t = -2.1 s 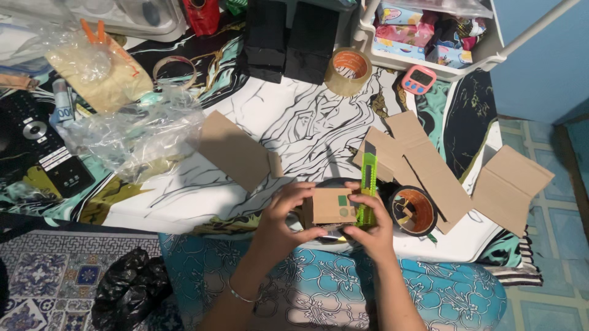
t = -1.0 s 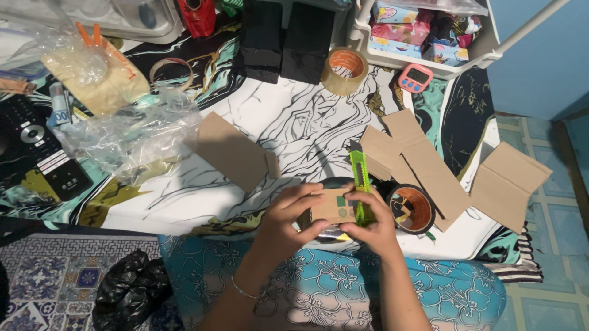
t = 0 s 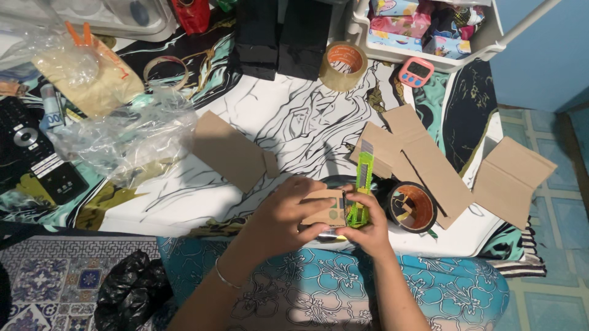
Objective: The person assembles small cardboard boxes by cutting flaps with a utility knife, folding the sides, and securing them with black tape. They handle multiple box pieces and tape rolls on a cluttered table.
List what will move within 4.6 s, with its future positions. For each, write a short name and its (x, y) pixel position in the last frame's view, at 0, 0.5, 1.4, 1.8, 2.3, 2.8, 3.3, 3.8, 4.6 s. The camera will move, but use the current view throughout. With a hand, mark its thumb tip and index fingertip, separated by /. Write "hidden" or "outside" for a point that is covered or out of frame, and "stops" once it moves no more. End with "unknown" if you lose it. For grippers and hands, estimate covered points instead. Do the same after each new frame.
green utility knife: (364, 182) (355, 183) (360, 179) (359, 180) (354, 183) (352, 177) (355, 177) (354, 177) (349, 176)
left hand: (323, 231)/(327, 204) (329, 230)/(332, 203) (321, 225)/(305, 209) (316, 227)/(311, 212) (320, 227)/(322, 210) (326, 236)/(307, 207) (324, 240)/(311, 211) (312, 220)/(307, 213) (313, 217)/(303, 211)
right hand: (336, 233)/(349, 197) (327, 235)/(338, 197) (336, 232)/(347, 190) (336, 231)/(345, 192) (337, 237)/(343, 193) (332, 215)/(338, 193) (335, 215)/(342, 192) (338, 214)/(341, 192) (328, 224)/(336, 193)

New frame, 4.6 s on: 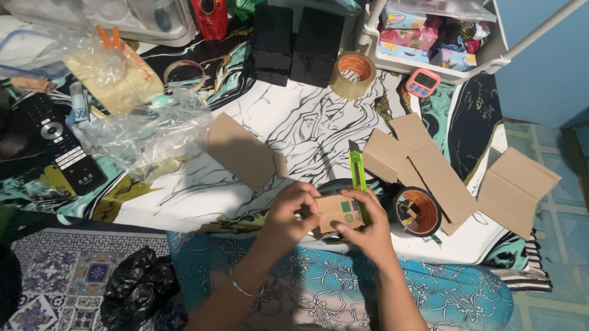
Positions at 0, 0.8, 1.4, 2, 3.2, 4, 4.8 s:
green utility knife: (358, 180) (358, 180) (360, 180) (367, 182) (450, 228) (455, 219) (389, 234)
small cardboard square with green print: (337, 212) (337, 212) (335, 211) (335, 213) (200, 190) stops
small open cardboard box: (326, 223) (325, 221) (323, 218) (323, 218) (310, 181) stops
black tape roll: (416, 211) (416, 211) (416, 211) (416, 211) (421, 215) (425, 216) (412, 186)
left hand: (322, 219)/(312, 212) (319, 212)/(315, 204) (323, 224)/(320, 200) (332, 239)/(320, 195) (412, 237)/(401, 177) (396, 213)/(392, 210) (368, 215)/(361, 207)
right hand: (336, 226)/(344, 196) (332, 228)/(344, 195) (332, 228)/(346, 194) (352, 221)/(354, 193) (438, 241)/(447, 227) (446, 221)/(463, 221) (392, 252)/(397, 243)

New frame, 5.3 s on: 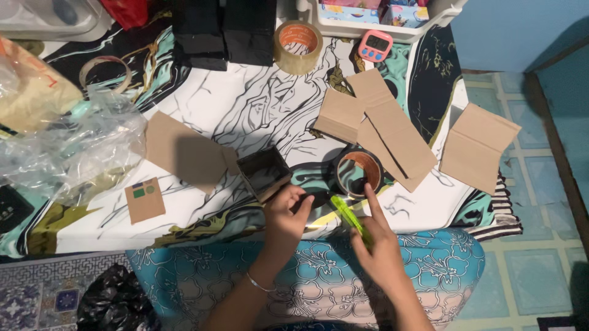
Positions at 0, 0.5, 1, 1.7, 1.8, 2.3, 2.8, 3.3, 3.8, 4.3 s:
green utility knife: (351, 219) (345, 220) (336, 222) (340, 215) (319, 224) (296, 261) (280, 269) stops
small cardboard square with green print: (145, 200) (145, 200) (145, 200) (145, 200) (145, 200) (145, 200) (197, 187) (263, 170) (275, 170) (282, 182)
black tape roll: (357, 173) (355, 176) (346, 177) (346, 183) stops
piece of black tape: (313, 197) (315, 200) (305, 207) (281, 213) (278, 213) (281, 234) (299, 218) (311, 147) (303, 144) (304, 153)
crumpled clear plastic bag: (72, 150) (72, 150) (72, 150) (72, 150) (72, 150) (72, 150) (71, 162) (54, 180) stops
left hand: (313, 197)/(303, 195) (313, 200)/(305, 199) (309, 207)/(304, 205) (285, 219)/(274, 204) (281, 222)/(270, 206) (281, 242)/(276, 225) (152, 205)/(116, 186) (246, 199)/(227, 149) (262, 195)/(246, 151) (270, 218)/(240, 186)
right hand: (356, 232)/(359, 229) (352, 238)/(356, 233) (343, 241)/(347, 232) (342, 232)/(346, 218) (326, 239)/(330, 224) (293, 241)/(295, 225) (306, 215)/(306, 207) (300, 173)/(316, 145) (290, 176)/(308, 143) (281, 193)/(310, 151)

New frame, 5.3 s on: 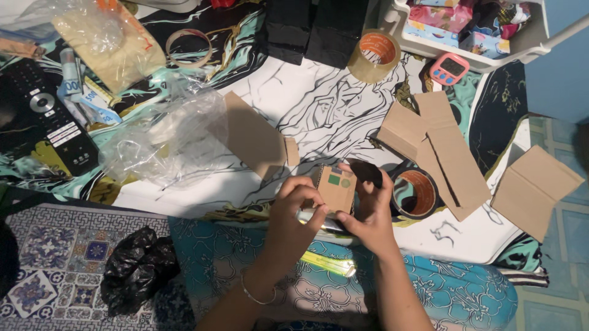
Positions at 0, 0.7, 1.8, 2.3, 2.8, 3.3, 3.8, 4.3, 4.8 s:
small cardboard square with green print: (336, 189) (338, 194) (351, 222) (345, 247) (337, 241) (353, 245) (354, 255) (340, 247) (334, 221)
piece of black tape: (365, 173) (368, 174) (412, 217) (409, 230) (386, 210) (411, 217) (420, 236) (402, 207) (387, 191)
left hand: (326, 209)/(320, 203) (337, 219)/(324, 213) (346, 217)/(343, 203) (356, 248)/(355, 225) (346, 239)/(338, 234) (341, 236)/(336, 223) (355, 248)/(354, 236) (338, 241)/(333, 234) (329, 198)/(326, 195)
right hand: (336, 214)/(370, 166) (341, 220)/(375, 167) (368, 227)/(419, 211) (361, 240)/(415, 222) (351, 235)/(396, 203) (370, 232)/(420, 208) (375, 242)/(430, 227) (364, 237)/(411, 200) (335, 253)/(398, 190)

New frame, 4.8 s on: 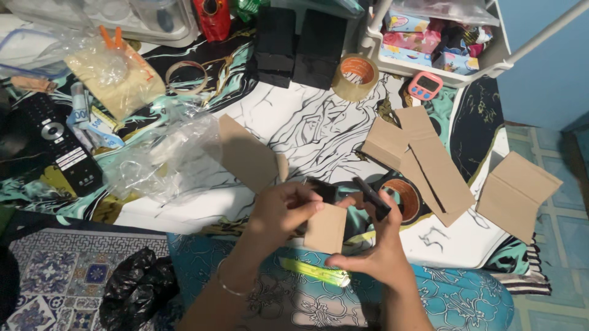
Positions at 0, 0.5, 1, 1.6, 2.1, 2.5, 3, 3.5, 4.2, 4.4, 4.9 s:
small cardboard square with green print: (325, 228) (323, 198) (324, 202) stops
small open cardboard box: (318, 195) (309, 199) (307, 202) (312, 204) (314, 204) (315, 205) (317, 208) stops
piece of black tape: (372, 197) (346, 165) (339, 168) (340, 170) (350, 172) (350, 172) (358, 186) (361, 181) (365, 177) (365, 179) (368, 182)
left hand: (319, 207)/(316, 204) (318, 224)/(311, 170) (317, 229)/(313, 181) (318, 229)/(314, 182) (323, 223)/(315, 180) (322, 221)/(316, 184) (322, 227)/(318, 186) (326, 225)/(319, 183) (322, 228)/(318, 186) (325, 228)/(320, 186) (328, 230)/(317, 186)
right hand: (328, 260)/(380, 195) (329, 224)/(356, 160) (330, 226)/(351, 162) (332, 227)/(353, 166) (330, 223)/(360, 166) (331, 223)/(361, 169) (331, 230)/(365, 180) (331, 225)/(366, 175) (346, 205)/(372, 168) (346, 203)/(371, 170) (348, 203)/(373, 176)

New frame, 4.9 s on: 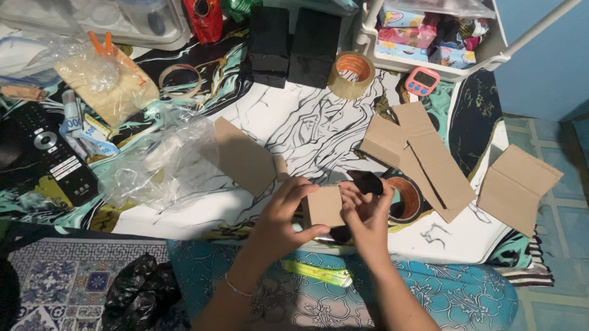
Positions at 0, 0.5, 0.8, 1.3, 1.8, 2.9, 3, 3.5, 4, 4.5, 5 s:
small cardboard square with green print: (325, 206) (328, 202) (330, 202) (330, 204) (326, 216) (343, 223) (342, 223) (337, 225) (350, 224) (354, 228) (350, 234)
small open cardboard box: (318, 212) (320, 211) (322, 210) (326, 211) (326, 207) (336, 202) (338, 201) (335, 203) (320, 200) stops
piece of black tape: (366, 182) (371, 184) (369, 189) (363, 195) (352, 219) (362, 243) (362, 242) (360, 244) (378, 244) (398, 230) (397, 223)
left hand: (327, 232)/(315, 188) (332, 221)/(317, 186) (336, 222)/(313, 186) (333, 225)/(314, 187) (337, 242)/(314, 204) (328, 229)/(333, 224) (330, 230)/(334, 225) (330, 214)/(327, 202) (353, 266)/(343, 222) (336, 257)/(314, 189) (333, 252)/(325, 228)
right hand: (347, 204)/(371, 177) (341, 224)/(377, 175) (342, 223)/(375, 179) (368, 206)/(368, 189) (364, 216)/(358, 213) (362, 239)/(359, 237) (362, 238)/(358, 235) (363, 237)/(359, 237) (388, 238)/(380, 237) (401, 226)/(387, 222) (396, 224)/(383, 223)

